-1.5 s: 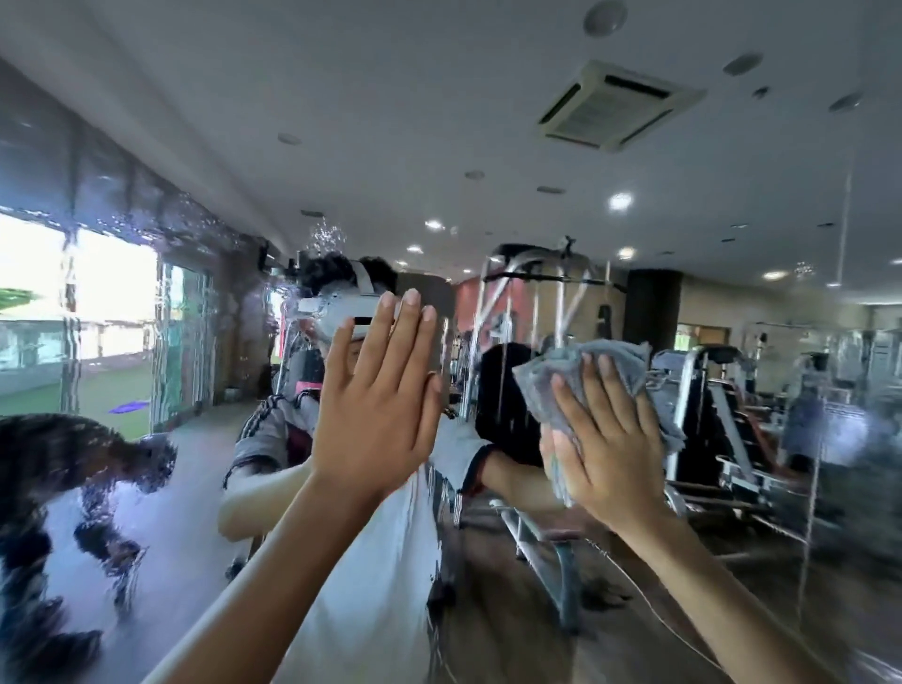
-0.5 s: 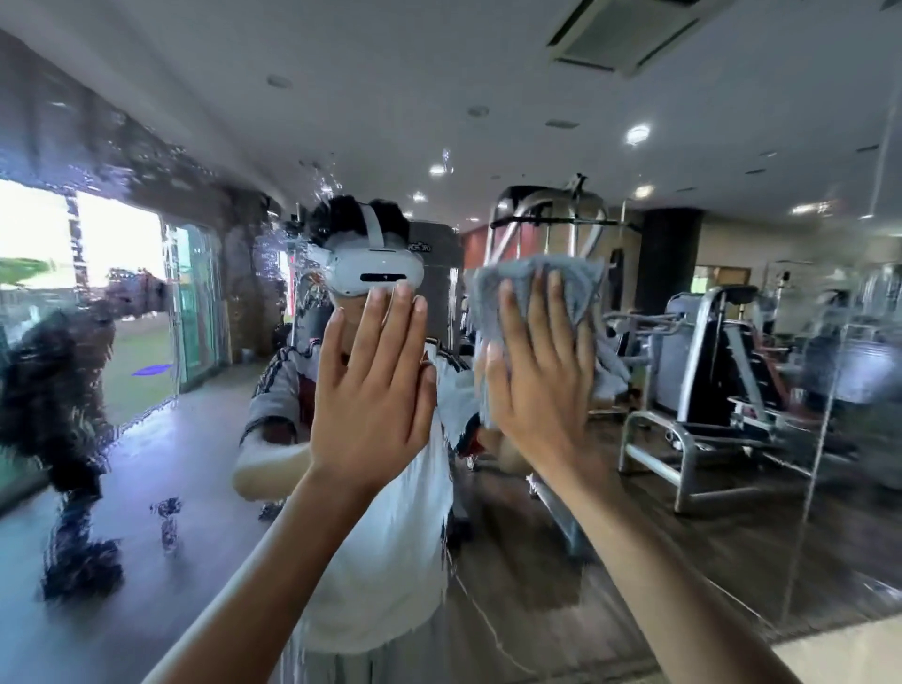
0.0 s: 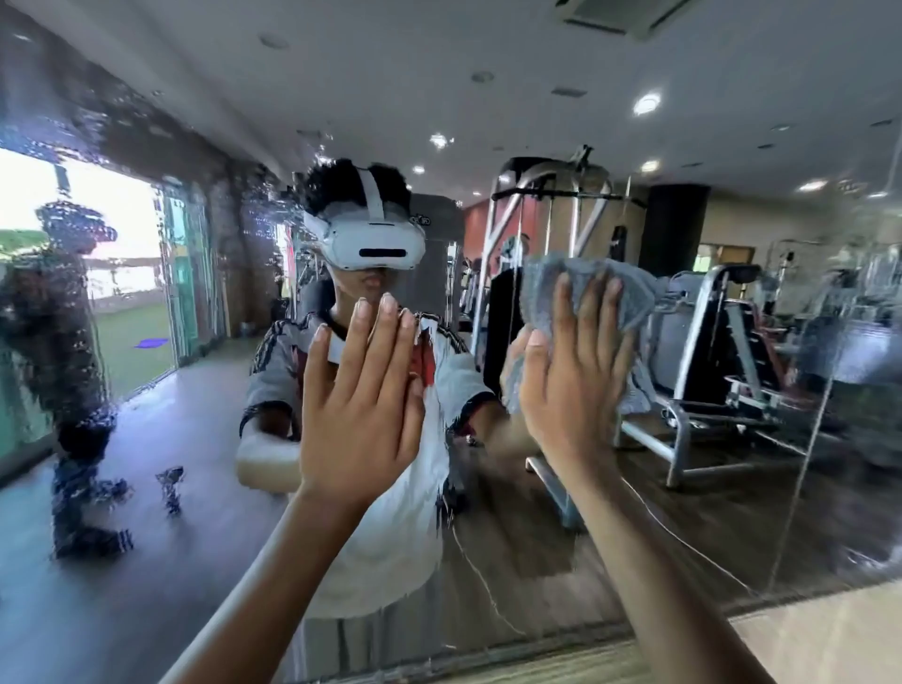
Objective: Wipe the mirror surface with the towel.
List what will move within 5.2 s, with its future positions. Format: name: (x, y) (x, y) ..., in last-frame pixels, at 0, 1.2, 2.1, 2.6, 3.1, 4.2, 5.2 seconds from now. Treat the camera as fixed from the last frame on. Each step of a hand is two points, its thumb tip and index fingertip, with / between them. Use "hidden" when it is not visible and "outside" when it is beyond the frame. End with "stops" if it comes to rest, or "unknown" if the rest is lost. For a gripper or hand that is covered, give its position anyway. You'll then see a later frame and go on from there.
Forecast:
grey towel: (585, 327) (528, 464) (613, 527) (587, 550) (529, 534) (515, 318) outside
left hand: (406, 374)/(395, 313) (408, 451)/(398, 396) (403, 536)/(396, 482) (402, 538)/(397, 483) (402, 519)/(396, 465) (370, 273)/(358, 200) outside
right hand: (545, 325)/(577, 272) (482, 471)/(502, 421) (579, 531)/(609, 492) (556, 557)/(567, 513) (488, 561)/(489, 513) (472, 343)/(466, 280) outside

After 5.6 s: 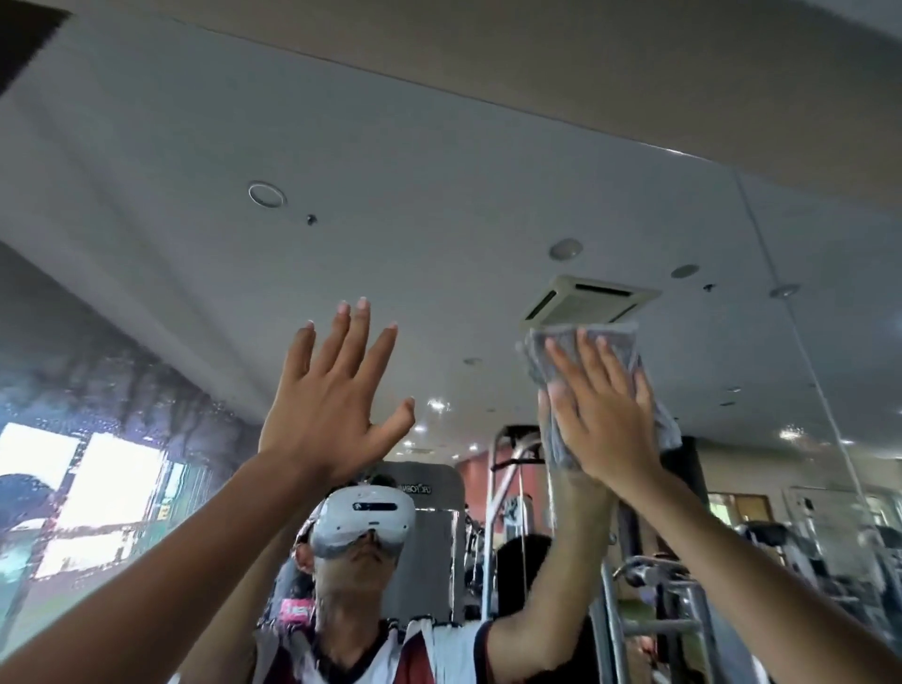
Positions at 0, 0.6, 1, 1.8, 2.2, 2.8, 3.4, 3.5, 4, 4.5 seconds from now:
grey towel: (592, 389) (583, 342) (494, 330) (500, 328) (393, 369) (395, 395) (384, 447) (421, 516) (383, 554) (399, 557)
left hand: (408, 396)/(384, 323) (397, 393)/(370, 324) (366, 395)/(364, 332) (315, 422)/(297, 341) (304, 416)/(292, 346) (289, 436)/(280, 369) (258, 488)/(260, 416) (248, 514)/(253, 435) (251, 576)/(252, 489) (243, 602)/(243, 512)
right hand: (560, 376)/(559, 334) (544, 335)/(548, 292) (458, 338)/(450, 291) (468, 318)/(487, 277) (355, 376)/(357, 323) (360, 404)/(365, 346) (338, 462)/(346, 396) (390, 532)/(387, 463) (340, 564)/(351, 488) (347, 562)/(384, 490)

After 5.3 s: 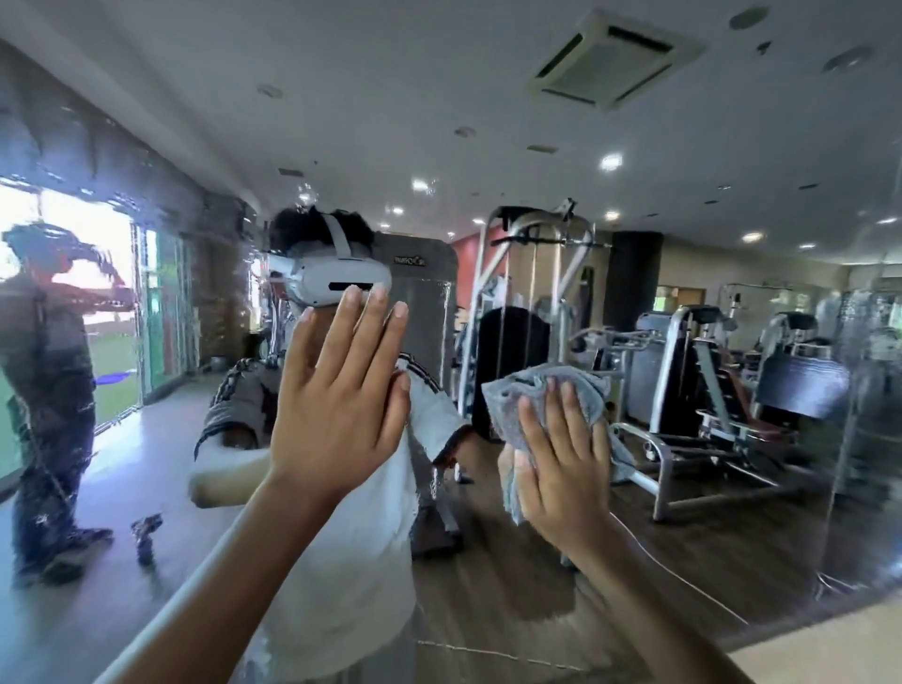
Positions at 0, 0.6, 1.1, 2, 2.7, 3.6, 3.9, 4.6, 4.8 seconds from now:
grey towel: (547, 423) (545, 465) (505, 476) (579, 465) (543, 530) (555, 568) (500, 486) (495, 426) (566, 388)
left hand: (393, 368)/(386, 299) (380, 392)/(370, 330) (378, 457)/(361, 399) (368, 530)/(345, 474) (376, 544)/(351, 488) (376, 563)/(360, 503) (381, 520)/(367, 464) (351, 391)/(329, 330) (350, 395)/(326, 333)
right hand: (521, 443)/(525, 386) (511, 479)/(519, 425) (463, 500)/(471, 445) (541, 478)/(559, 426) (507, 524)/(541, 483) (520, 578)/(517, 527) (450, 501)/(466, 448) (456, 441)/(459, 386) (532, 395)/(546, 341)

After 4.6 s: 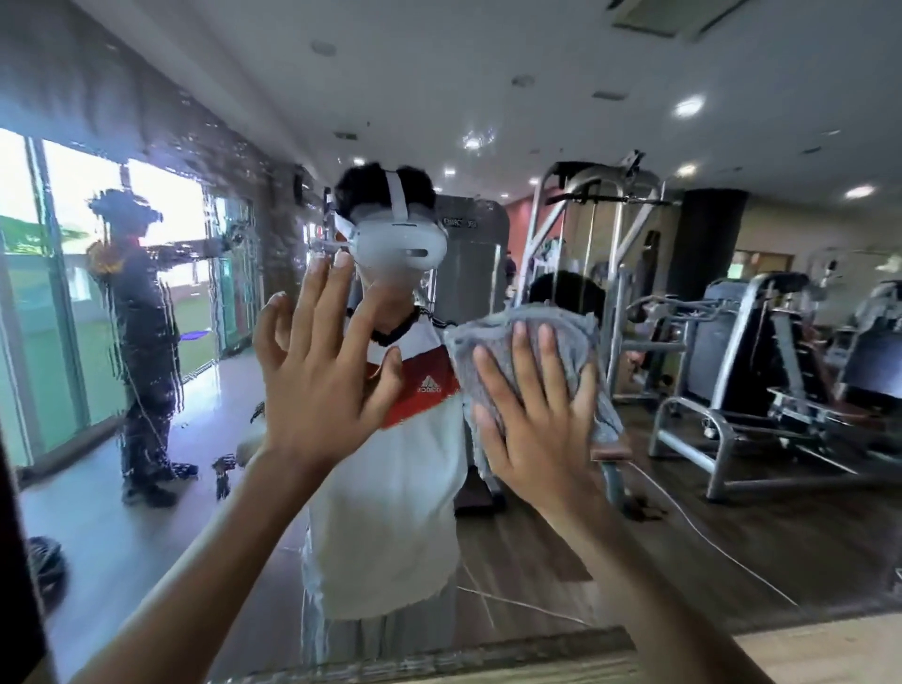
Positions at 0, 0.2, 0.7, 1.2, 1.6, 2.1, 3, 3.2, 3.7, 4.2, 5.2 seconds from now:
grey towel: (528, 378) (607, 342) (587, 302) (569, 208) (603, 3) outside outside outside outside outside (496, 71)
left hand: (384, 336)/(363, 275) (383, 340)/(360, 278) (395, 274)/(374, 206) (411, 153)/(389, 85) (386, 52)/outside outside outside outside outside outside (232, 99)/(211, 3)
right hand: (489, 392)/(493, 336) (570, 349)/(588, 292) (553, 325)/(552, 262) (533, 247)/(516, 177) (535, 5)/outside outside outside outside (390, 7)/outside outside (461, 97)/(437, 21)

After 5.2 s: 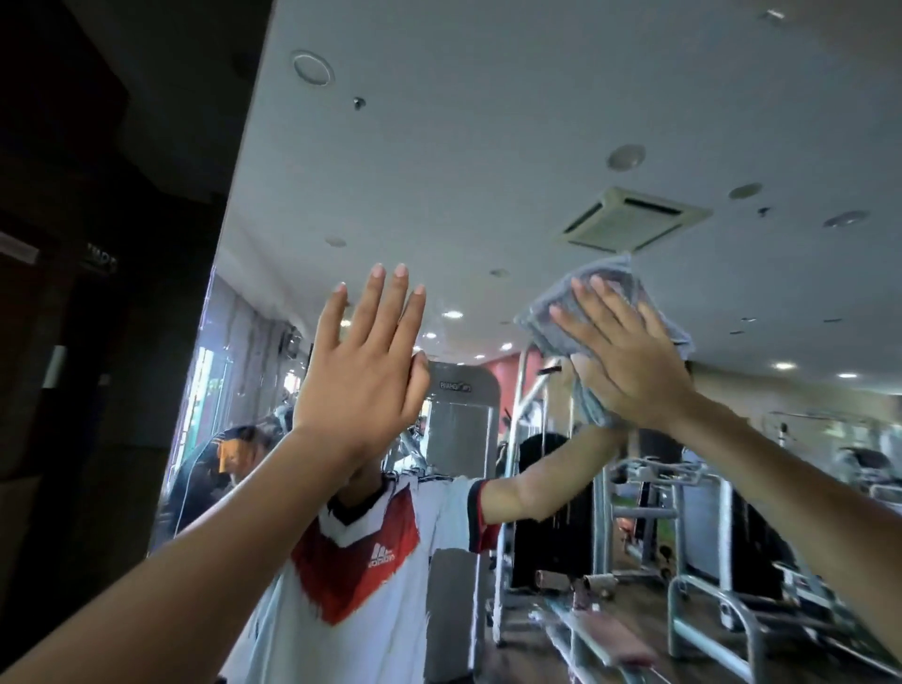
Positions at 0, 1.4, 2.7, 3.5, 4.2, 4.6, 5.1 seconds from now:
grey towel: (602, 331) (559, 475) outside outside outside outside outside
left hand: (418, 348)/(409, 285) (416, 491)/(403, 419) (388, 641)/(385, 565) outside/(380, 612) outside/(374, 624) outside/(361, 672) outside/(355, 679)
right hand: (573, 345)/(554, 296) (507, 476)/(530, 417) outside/(549, 638) (543, 660)/(579, 601) outside outside outside

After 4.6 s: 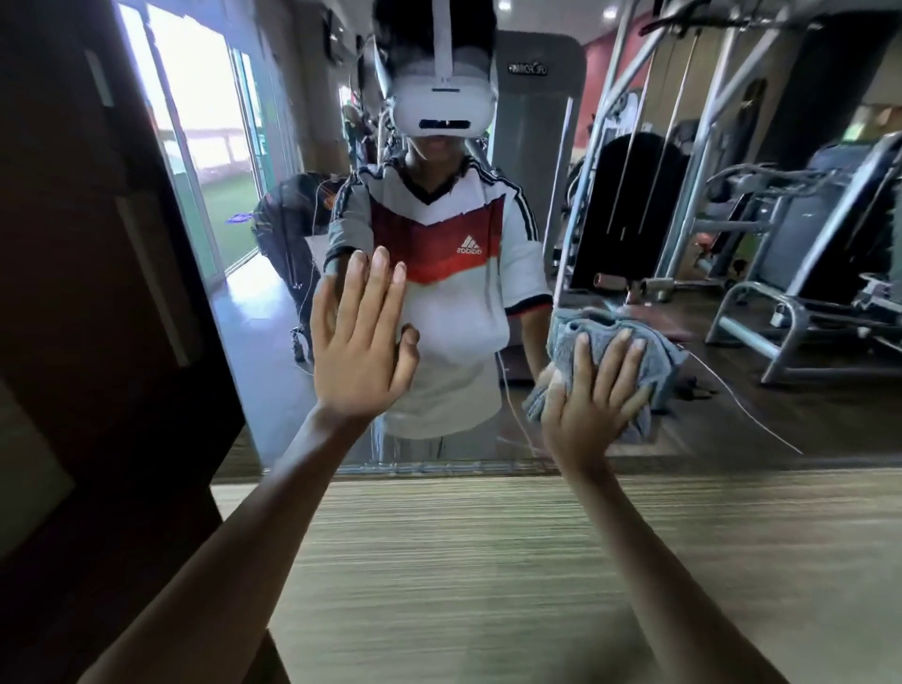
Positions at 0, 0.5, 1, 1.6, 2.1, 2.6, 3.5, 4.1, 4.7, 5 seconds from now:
grey towel: (609, 369) (549, 395) (527, 320) (549, 188) (541, 2) outside outside outside outside outside
left hand: (400, 317)/(390, 260) (396, 318)/(387, 266) (393, 262)/(365, 193) (384, 77)/outside outside outside outside outside outside outside
right hand: (565, 363)/(594, 322) (510, 410)/(507, 369) (490, 345)/(488, 294) (501, 213)/(492, 137) (489, 57)/outside outside outside outside outside outside

